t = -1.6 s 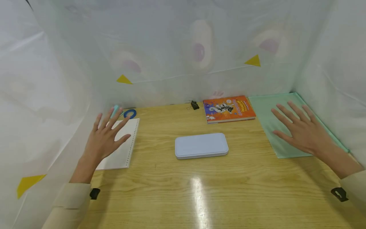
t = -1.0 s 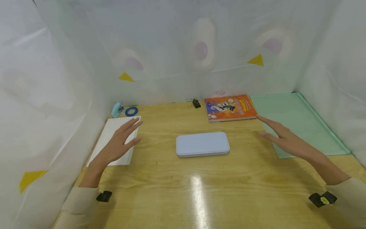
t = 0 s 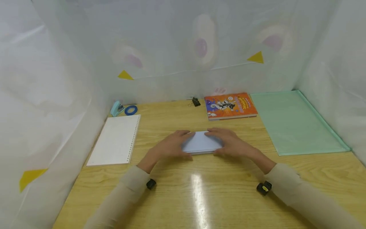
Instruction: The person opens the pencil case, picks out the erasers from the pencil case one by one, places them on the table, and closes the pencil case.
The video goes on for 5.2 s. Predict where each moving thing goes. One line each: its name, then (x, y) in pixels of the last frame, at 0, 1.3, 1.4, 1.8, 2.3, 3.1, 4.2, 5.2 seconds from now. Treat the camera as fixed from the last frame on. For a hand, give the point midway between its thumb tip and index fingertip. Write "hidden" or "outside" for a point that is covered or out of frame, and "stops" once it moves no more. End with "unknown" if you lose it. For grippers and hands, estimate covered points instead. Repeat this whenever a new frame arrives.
pale blue pencil case: (202, 142) (199, 137) (199, 138) (198, 137) (200, 140) (201, 139) (200, 131) (200, 131)
salmon pink eraser: hidden hidden hidden hidden hidden (209, 136) (208, 136) (224, 123)
left hand: (195, 144) (196, 138) (195, 138) (196, 137) (196, 141) (177, 140) (186, 142) (186, 142)
right hand: (212, 143) (204, 140) (203, 140) (204, 139) (210, 142) (222, 124) (211, 135) (226, 121)

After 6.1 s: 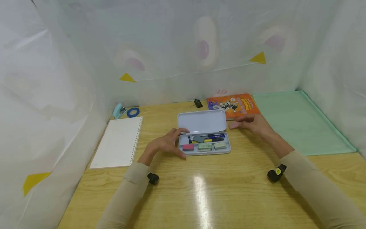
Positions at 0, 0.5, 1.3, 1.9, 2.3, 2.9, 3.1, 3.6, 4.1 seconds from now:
blue-gray eraser: (199, 139) (199, 139) (198, 139) (199, 137) (213, 129) (234, 124) (241, 123) (248, 123) (251, 124)
right hand: (238, 123) (237, 121) (201, 137) (200, 138) (215, 128) (240, 120) (247, 119) (253, 119) (259, 120)

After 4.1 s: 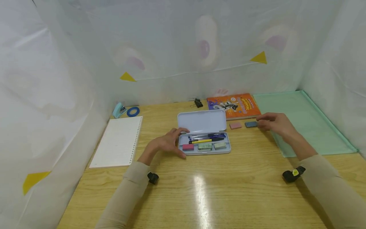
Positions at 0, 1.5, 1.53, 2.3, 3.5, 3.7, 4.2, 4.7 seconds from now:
small pale green eraser: (220, 145) (221, 143) (221, 142) (236, 125) (238, 131) stops
right hand: (260, 120) (224, 143) (225, 142) (240, 123) (246, 128) (242, 131) (224, 146) (224, 147)

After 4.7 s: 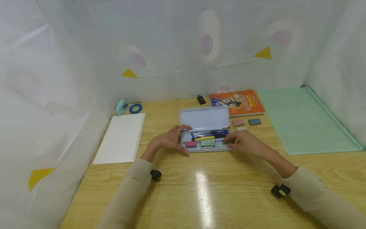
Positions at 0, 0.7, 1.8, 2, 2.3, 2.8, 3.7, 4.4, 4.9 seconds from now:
pale green and white eraser: (224, 144) (225, 144) (255, 123) (255, 126) stops
right hand: (227, 144) (226, 142) (259, 121) (259, 123) (260, 125) (260, 123) (211, 142) (213, 142) (213, 139)

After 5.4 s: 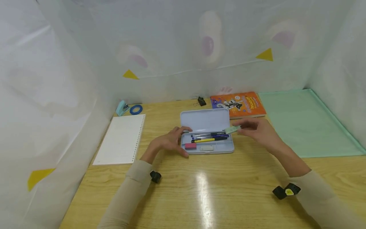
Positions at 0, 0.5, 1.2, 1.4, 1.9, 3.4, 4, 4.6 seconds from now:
green eraser in printed wrapper: (232, 130) (244, 135) (243, 138) stops
white eraser: (206, 148) (206, 148) (206, 148) (206, 148) (206, 148) (205, 149) (221, 139) (248, 133)
right hand: (236, 128) (249, 133) (250, 136) (254, 135) (241, 136) (209, 148) (224, 137) (253, 131)

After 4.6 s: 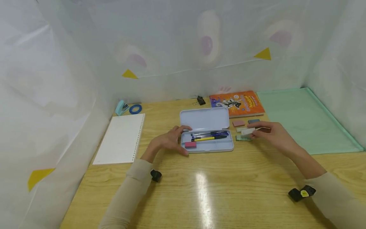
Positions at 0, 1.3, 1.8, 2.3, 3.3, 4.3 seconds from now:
white eraser: (248, 131) (261, 136) (261, 136) (261, 136) (261, 136) hidden
bright pink eraser: (190, 144) (190, 144) (190, 144) (190, 144) (198, 141) (241, 136)
right hand: (253, 130) (269, 130) (226, 138) (197, 143) (200, 141) (244, 133)

